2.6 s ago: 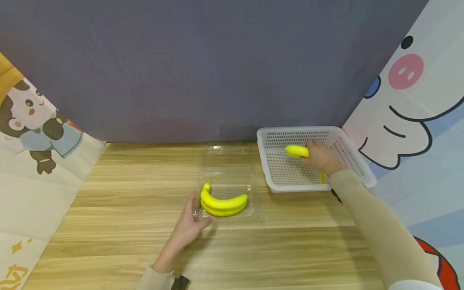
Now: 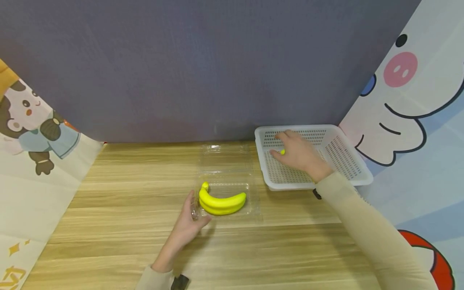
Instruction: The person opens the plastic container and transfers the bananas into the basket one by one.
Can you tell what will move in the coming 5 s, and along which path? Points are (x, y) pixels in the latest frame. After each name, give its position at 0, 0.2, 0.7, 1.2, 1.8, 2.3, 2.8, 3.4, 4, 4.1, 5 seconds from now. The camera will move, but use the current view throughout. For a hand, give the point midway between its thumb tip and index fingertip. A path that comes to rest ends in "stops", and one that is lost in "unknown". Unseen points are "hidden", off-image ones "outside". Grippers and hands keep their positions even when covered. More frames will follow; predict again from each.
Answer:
right hand: (275, 145) (272, 146) (264, 150) (256, 155) (246, 162) (240, 167) (235, 174) (229, 181) (226, 186) (225, 187) (219, 197)

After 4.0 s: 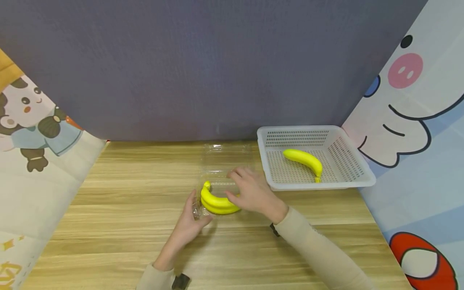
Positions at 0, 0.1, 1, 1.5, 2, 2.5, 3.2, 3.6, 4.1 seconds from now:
right hand: (228, 186) (227, 187) (221, 197) (218, 200) (221, 199) (221, 200) stops

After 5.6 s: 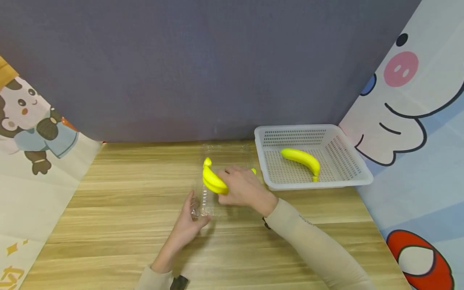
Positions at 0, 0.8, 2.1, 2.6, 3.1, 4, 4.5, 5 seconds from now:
bunch of two yellow bananas: (223, 186) (232, 179) (249, 173) (255, 169) (261, 167) (271, 163) (276, 160) (281, 159)
right hand: (221, 188) (230, 181) (248, 176) (254, 173) (260, 171) (271, 167) (276, 163) (280, 163)

